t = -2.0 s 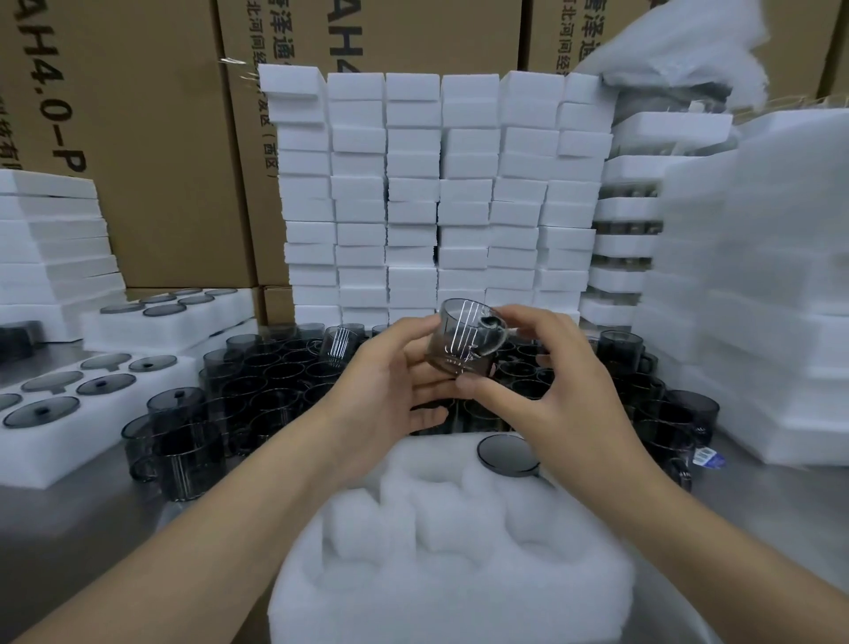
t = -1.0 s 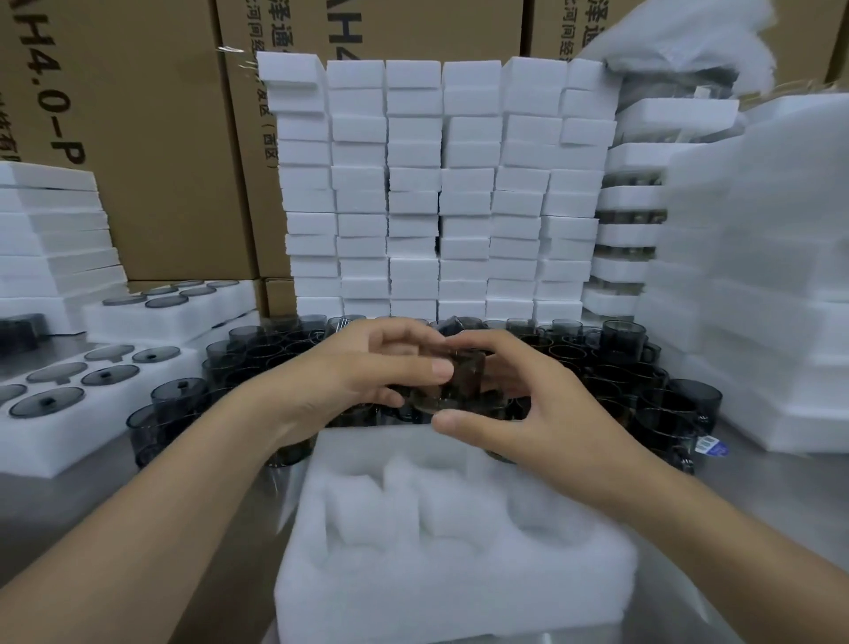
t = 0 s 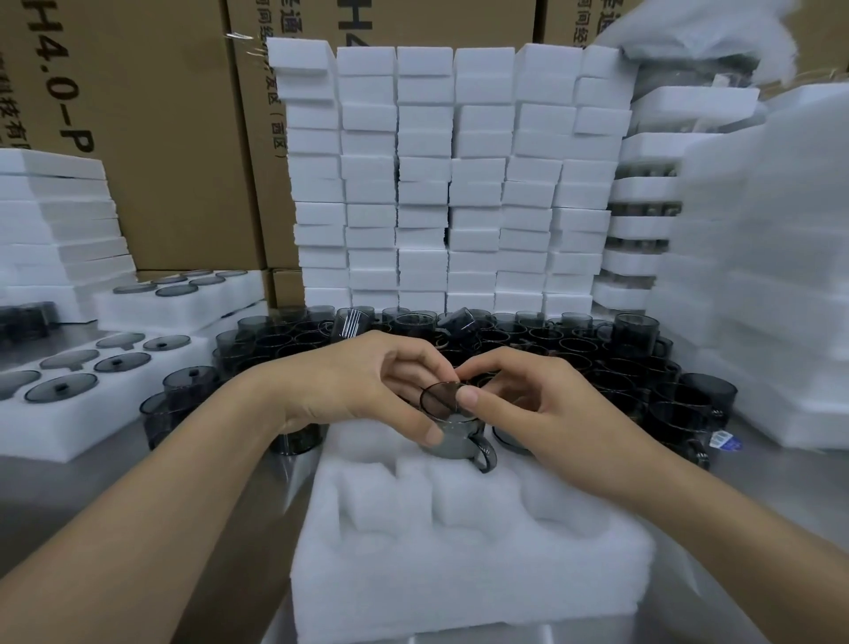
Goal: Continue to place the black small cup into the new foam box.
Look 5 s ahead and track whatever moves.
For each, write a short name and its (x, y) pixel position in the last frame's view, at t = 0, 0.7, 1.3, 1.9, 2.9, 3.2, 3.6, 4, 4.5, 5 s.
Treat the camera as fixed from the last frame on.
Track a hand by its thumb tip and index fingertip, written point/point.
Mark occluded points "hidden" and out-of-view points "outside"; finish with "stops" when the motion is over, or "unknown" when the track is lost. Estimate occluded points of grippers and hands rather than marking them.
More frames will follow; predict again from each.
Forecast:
small smoky black glass cup: (452, 421) (446, 437) stops
small smoky black glass cup: (414, 323) (414, 323) (420, 324) (517, 280) (490, 303) (489, 295) (494, 293) (498, 298) (507, 325) (452, 334)
left hand: (428, 445)/(448, 393) (429, 383)/(448, 370) (415, 378)/(426, 346) (490, 344)/(518, 326) (442, 270)/(478, 290) (472, 274)/(474, 272) (459, 281)/(499, 281) (491, 301)/(489, 284) (500, 302)/(491, 283) (428, 304)/(466, 305)
right hand: (460, 391)/(451, 377) (450, 432)/(451, 422) (452, 422)/(453, 425) (543, 313)/(529, 299) (549, 286)/(514, 317) (523, 307)/(523, 290) (492, 335)/(510, 279) (491, 342)/(520, 277) (489, 359)/(506, 293) (484, 343)/(486, 324)

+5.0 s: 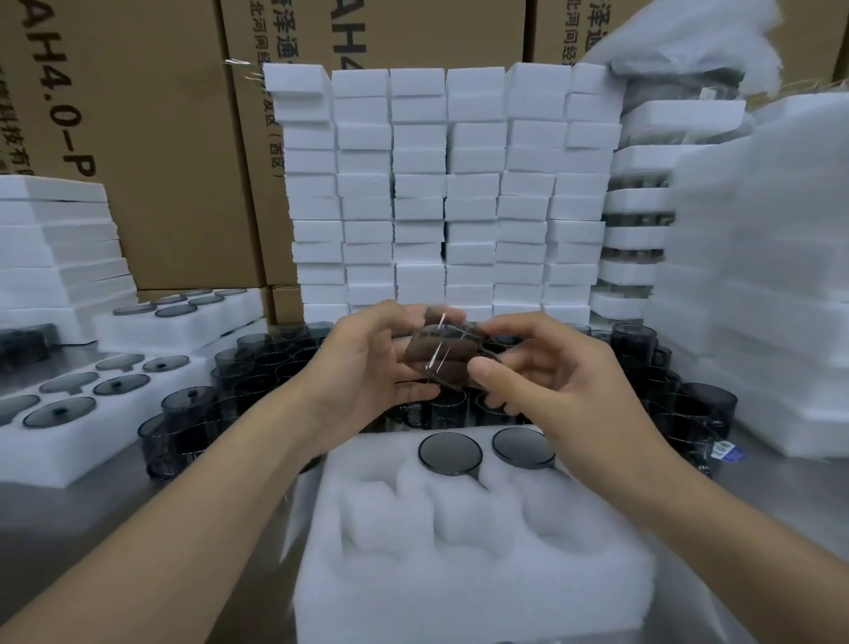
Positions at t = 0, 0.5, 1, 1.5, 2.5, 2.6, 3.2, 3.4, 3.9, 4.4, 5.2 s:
small smoky black glass cup: (446, 353) (384, 426) (371, 433) (368, 443) (366, 462) (367, 457) hidden hidden hidden hidden hidden
small smoky black glass cup: (455, 339) (455, 339) (455, 339) (455, 339) (455, 339) (455, 339) (469, 336) (468, 328) (481, 285) (518, 276) (494, 305)
left hand: (423, 322)/(461, 322) (377, 429)/(417, 392) (348, 437)/(406, 400) (385, 414)/(397, 417) (374, 447)/(378, 440) (387, 431)/(395, 433) (468, 356)/(470, 339) (473, 338)/(466, 336) (483, 325)/(475, 313) (508, 324)/(464, 240) (510, 334)/(470, 267)
right hand: (479, 361)/(480, 342) (435, 419)/(440, 420) (433, 464)/(402, 441) (422, 476)/(400, 464) (398, 511)/(372, 452) (396, 514)/(372, 455) (396, 519)/(377, 466) (397, 521)/(374, 462) (507, 350)/(522, 300) (558, 308)/(538, 306) (522, 325)/(523, 298)

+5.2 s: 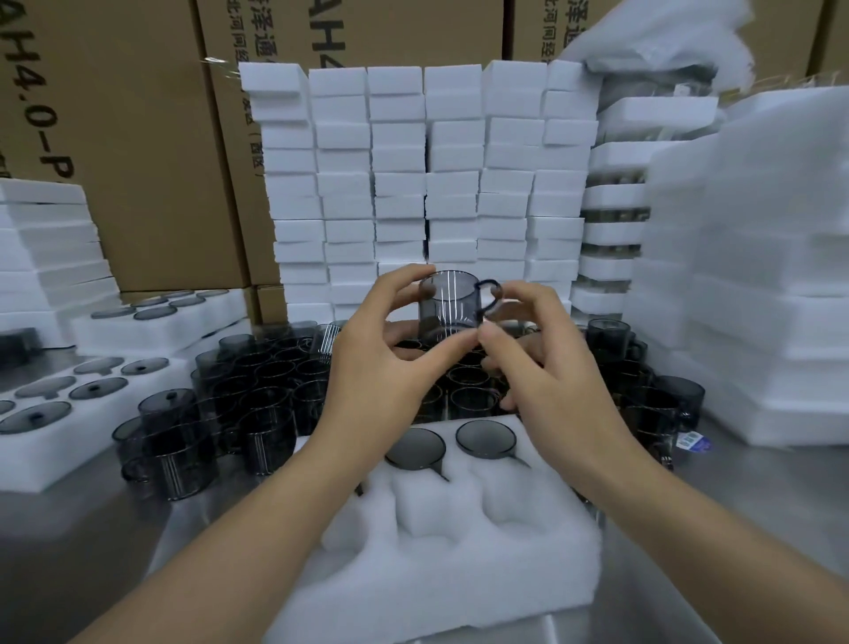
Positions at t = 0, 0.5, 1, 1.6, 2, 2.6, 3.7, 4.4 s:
small smoky black glass cup: (452, 305) (475, 297) (468, 301) (477, 318) (476, 310) (481, 395) (512, 484) hidden
left hand: (474, 332)/(435, 268) (465, 320)/(429, 261) (470, 333)/(451, 271) (484, 351)/(465, 297) (456, 315)/(478, 302) (393, 298)/(439, 350) (382, 310)/(417, 350) (360, 304)/(410, 349)
right hand: (485, 324)/(486, 297) (474, 330)/(499, 271) (476, 342)/(491, 252) (477, 333)/(484, 265) (474, 329)/(476, 290) (457, 370)/(463, 377) (460, 517)/(499, 446) (382, 486)/(374, 402)

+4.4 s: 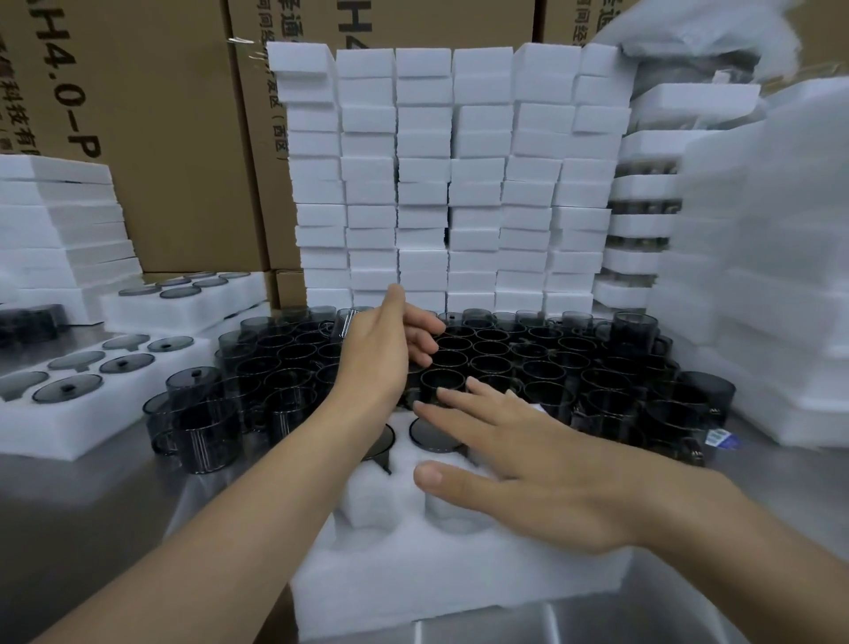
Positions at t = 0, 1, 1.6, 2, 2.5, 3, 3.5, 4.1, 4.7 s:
small smoky black glass cup: (348, 324) (351, 313) (449, 259) (516, 278) (484, 350) (495, 293) (486, 307) (489, 269) (492, 296)
left hand: (389, 287)/(437, 333) (351, 321)/(353, 295) (459, 279)/(452, 274) (520, 310)/(485, 227) (450, 281)/(462, 356) (454, 297)/(453, 308) (447, 261)/(469, 291) (455, 268)/(497, 271) (468, 269)/(511, 295)
right hand: (418, 465)/(403, 384) (559, 380)/(569, 356) (550, 355)/(558, 309) (519, 320)/(539, 222) (468, 384)/(474, 367) (489, 329)/(496, 271) (485, 345)/(508, 279) (522, 283)/(480, 288) (517, 305)/(469, 300)

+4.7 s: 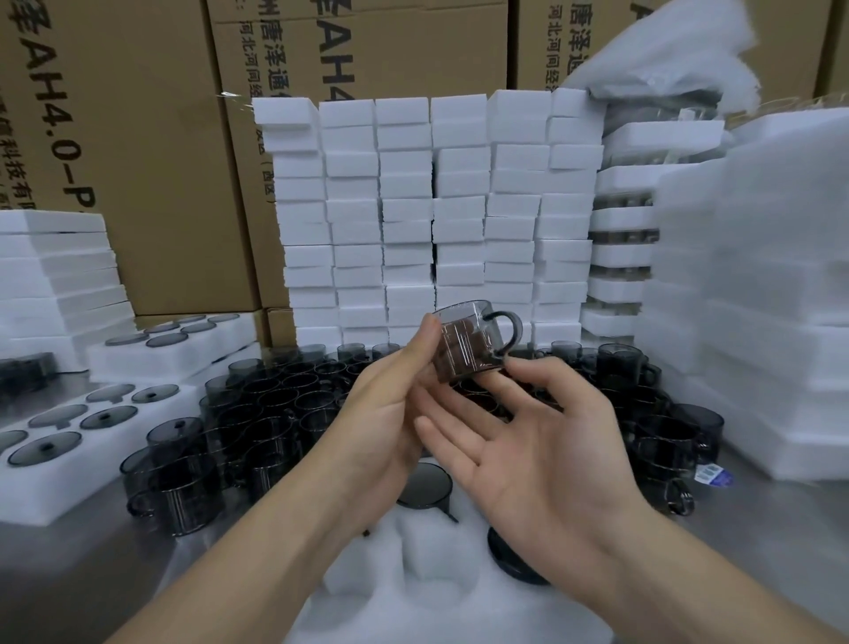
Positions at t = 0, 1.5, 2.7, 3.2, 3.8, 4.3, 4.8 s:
small smoky black glass cup: (468, 341) (431, 522) (435, 564) stops
small smoky black glass cup: (618, 364) (618, 364) (618, 364) (620, 360) (542, 309) (465, 336) (511, 362)
left hand: (437, 323)/(485, 342) (415, 374)/(432, 382) (382, 357)/(408, 381) (395, 362)/(418, 389) (417, 347)/(437, 342) (431, 323)/(460, 310) (442, 326)/(474, 319)
right hand: (484, 360)/(440, 351) (373, 568)/(423, 480) (573, 392)/(592, 361) (570, 391)/(596, 364) (507, 364)/(518, 330) (483, 406)/(500, 317) (507, 398)/(531, 317)

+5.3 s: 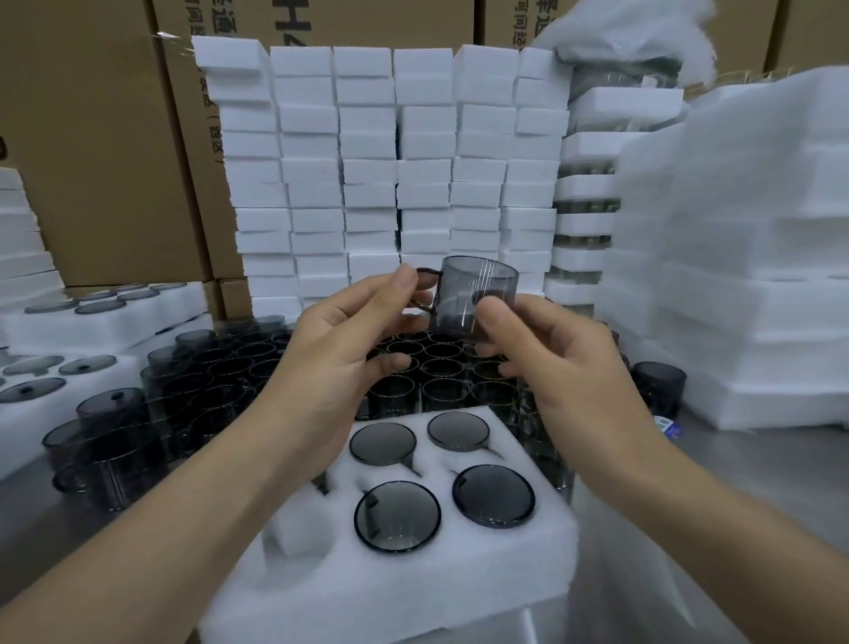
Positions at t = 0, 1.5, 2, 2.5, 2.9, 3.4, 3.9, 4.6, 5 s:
small smoky black glass cup: (474, 299) (440, 305) (457, 306) (447, 298) (440, 301) (448, 301) (427, 364) (123, 555) (151, 569)
left hand: (410, 266)/(436, 278) (408, 267)/(438, 264) (407, 274)/(452, 291) (401, 252)/(451, 277) (404, 264)/(454, 288) (401, 266)/(450, 283) (388, 284)/(423, 285) (323, 298)/(356, 318) (312, 300)/(344, 314)
right hand: (483, 306)/(465, 300) (478, 316)/(415, 324) (449, 364)/(477, 304) (483, 317)/(408, 338) (464, 328)/(435, 317) (460, 328)/(450, 310) (459, 336)/(413, 333) (226, 595)/(274, 432) outside/(297, 475)

